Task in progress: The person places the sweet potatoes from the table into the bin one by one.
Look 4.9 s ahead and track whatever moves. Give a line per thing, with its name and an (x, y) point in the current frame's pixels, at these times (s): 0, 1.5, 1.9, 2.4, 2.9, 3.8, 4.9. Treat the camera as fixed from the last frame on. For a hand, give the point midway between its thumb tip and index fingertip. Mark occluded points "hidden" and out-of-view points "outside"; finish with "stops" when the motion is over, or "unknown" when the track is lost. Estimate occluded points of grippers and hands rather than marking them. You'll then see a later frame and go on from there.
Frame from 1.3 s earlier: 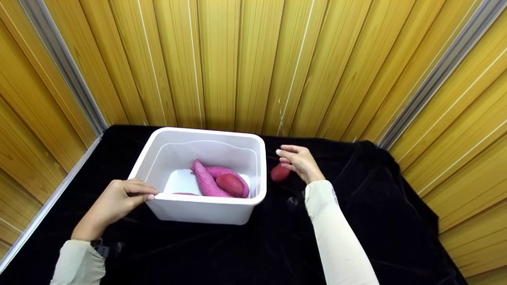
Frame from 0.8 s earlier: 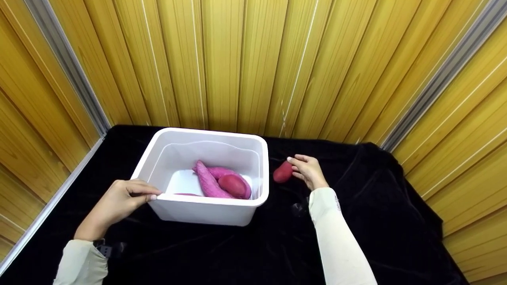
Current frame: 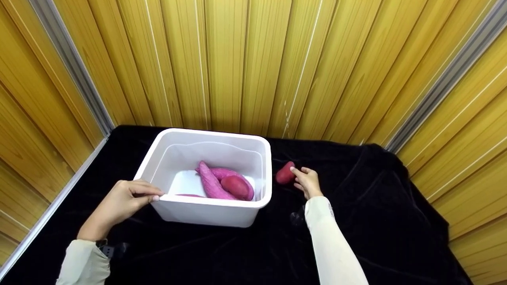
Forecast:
right hand: (302, 171) (291, 173) (291, 173) (294, 174) (293, 173) (292, 174) (293, 168)

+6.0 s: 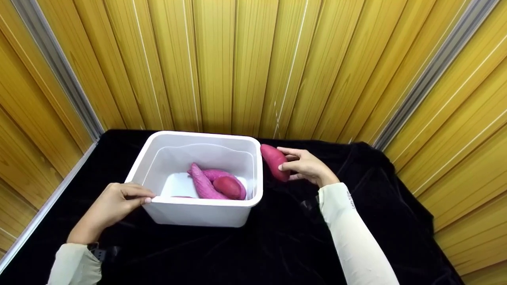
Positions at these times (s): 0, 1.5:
smooth red sweet potato: (275, 162) (256, 154)
right hand: (282, 161) (261, 152)

